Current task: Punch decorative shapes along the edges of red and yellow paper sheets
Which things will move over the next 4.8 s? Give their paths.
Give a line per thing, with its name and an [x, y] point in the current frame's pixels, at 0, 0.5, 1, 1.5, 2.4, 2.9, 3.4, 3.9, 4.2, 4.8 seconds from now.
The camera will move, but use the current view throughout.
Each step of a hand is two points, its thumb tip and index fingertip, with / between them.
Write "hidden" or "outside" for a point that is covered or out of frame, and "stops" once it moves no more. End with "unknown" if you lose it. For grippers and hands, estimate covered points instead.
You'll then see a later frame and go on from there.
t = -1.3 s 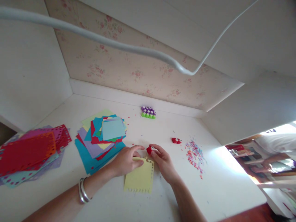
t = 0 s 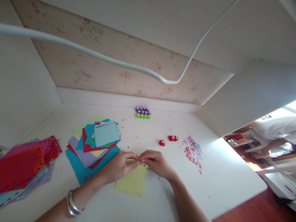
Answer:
yellow paper sheet: [132, 179] [133, 180] [136, 172] [138, 171] [138, 160] [140, 159] [140, 159] [140, 159] [140, 159] [138, 167]
red craft punch: [162, 142] [162, 142] [162, 142] [162, 142] [162, 142] [161, 142] [166, 136] [167, 138] stops
green craft punch: [149, 117] [149, 117] [149, 117] [149, 117] [149, 117] [149, 117] [149, 117] [149, 117] [149, 117] [150, 135]
left hand: [139, 162]/[141, 163] [139, 162]/[139, 167] [137, 154]/[139, 155] [136, 154]/[139, 149] [134, 159]/[136, 157] [134, 158]/[137, 155] [135, 158]/[137, 155] [134, 158]/[137, 155] [136, 157]/[137, 148] [134, 153]/[134, 148]
right hand: [142, 160]/[138, 161] [143, 156]/[141, 160] [184, 150]/[182, 148] [157, 156]/[154, 149] [156, 123]/[152, 121] [164, 142]/[160, 145] [170, 135]/[165, 137] [170, 136]/[165, 137] [156, 122]/[152, 117] [152, 136]/[150, 133]

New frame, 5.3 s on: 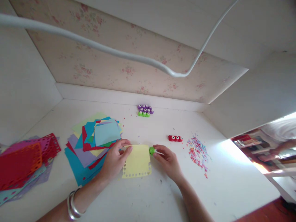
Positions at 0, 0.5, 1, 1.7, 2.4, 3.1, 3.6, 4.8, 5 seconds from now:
green craft punch: [152, 150] [151, 153] [148, 155] [147, 158] [147, 158] [145, 159] [145, 160] [154, 162] [165, 150]
left hand: [132, 146]/[130, 143] [131, 146]/[130, 144] [132, 149]/[132, 147] [136, 165]/[139, 156] stops
right hand: [155, 154]/[154, 149] [152, 155]/[152, 152] [149, 159]/[149, 154] [147, 133]/[146, 135] [143, 137]/[144, 139] [140, 141]/[141, 143] [142, 141]/[143, 144] [158, 160]/[154, 162] [169, 150]/[167, 149]

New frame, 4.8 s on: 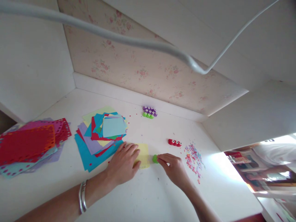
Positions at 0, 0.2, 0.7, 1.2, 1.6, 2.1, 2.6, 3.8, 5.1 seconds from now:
green craft punch: [155, 159] [166, 151] [183, 138] [180, 138] stops
green craft punch: [152, 117] [152, 117] [152, 117] [152, 117] [152, 117] [152, 122] [152, 152] [152, 152] [150, 153]
left hand: [140, 160]/[142, 154] [139, 160]/[142, 153] [139, 159]/[142, 152] [139, 159]/[142, 152] [139, 157]/[140, 147] [139, 158]/[141, 146] [138, 157]/[141, 147] stops
right hand: [160, 158]/[155, 160] [171, 151]/[168, 150] [186, 138]/[184, 137] [183, 134]/[180, 133] [157, 121]/[155, 117] [154, 123]/[153, 122] [156, 153]/[152, 150] [157, 153]/[155, 150] [160, 144]/[156, 144]

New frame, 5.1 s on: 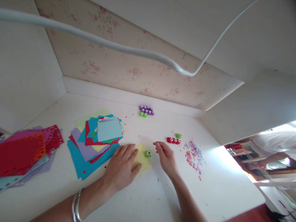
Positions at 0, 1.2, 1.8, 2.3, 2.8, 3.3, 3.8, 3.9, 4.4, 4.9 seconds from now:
green craft punch: [148, 154] [148, 154] [144, 155] [143, 154] [148, 157] [148, 157] [149, 157] [148, 156] [155, 156] [154, 155]
right hand: [157, 144]/[153, 145] [146, 133]/[144, 135] [145, 138]/[144, 141] [143, 138]/[143, 140] [147, 137]/[147, 139] [158, 151]/[157, 152] [156, 157]/[152, 155] [156, 156]/[152, 153] [161, 157]/[159, 153] [158, 156]/[155, 153]

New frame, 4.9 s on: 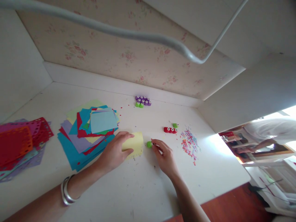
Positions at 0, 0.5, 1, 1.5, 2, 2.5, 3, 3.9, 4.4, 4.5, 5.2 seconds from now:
yellow paper sheet: [134, 145] [134, 151] [135, 151] [136, 153] [135, 154] [135, 153] [135, 153] [136, 153] [137, 151] stops
green craft punch: [149, 144] hidden hidden hidden [148, 143] [146, 144] [146, 144] [141, 146] stops
left hand: [131, 147]/[133, 137] [133, 145]/[133, 142] [134, 147]/[134, 143] [134, 148]/[136, 146] [134, 148]/[137, 143] [135, 148]/[137, 141] [135, 148]/[137, 141] [134, 148]/[137, 142] [136, 155]/[137, 146] stops
right hand: [155, 145]/[151, 142] [149, 144]/[147, 139] [146, 146]/[145, 144] [149, 145]/[147, 144] [154, 144]/[150, 142] [152, 145]/[150, 141] [152, 146]/[150, 143] [148, 147]/[144, 145] [150, 151]/[143, 144] [150, 151]/[142, 144] [152, 149]/[139, 149]

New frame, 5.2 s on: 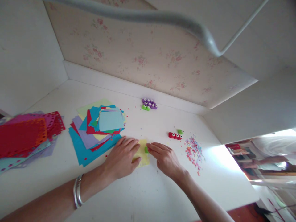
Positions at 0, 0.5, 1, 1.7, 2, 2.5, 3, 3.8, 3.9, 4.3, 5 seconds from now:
green craft punch: [147, 149] [147, 150] [157, 150] [181, 130] [178, 130] stops
green craft punch: [148, 108] [148, 108] [148, 108] [148, 108] [148, 108] [148, 108] [148, 108] [154, 138] [155, 143] [153, 145] [152, 144]
left hand: [140, 157]/[143, 148] [140, 157]/[142, 148] [139, 157]/[142, 148] [138, 156]/[142, 148] [138, 156]/[142, 148] [139, 156]/[142, 148] [139, 156]/[142, 148] [135, 151]/[140, 145] [135, 149]/[139, 139] [139, 145]/[136, 132] [139, 144]/[135, 132]
right hand: [157, 153]/[143, 151] [159, 155]/[145, 151] [164, 152]/[158, 146] [185, 132]/[183, 129] [181, 130]/[177, 129] [181, 131]/[178, 133] [155, 114]/[152, 110] [157, 138]/[155, 135] [159, 143]/[156, 139] [157, 147]/[155, 143] [156, 147]/[154, 144]

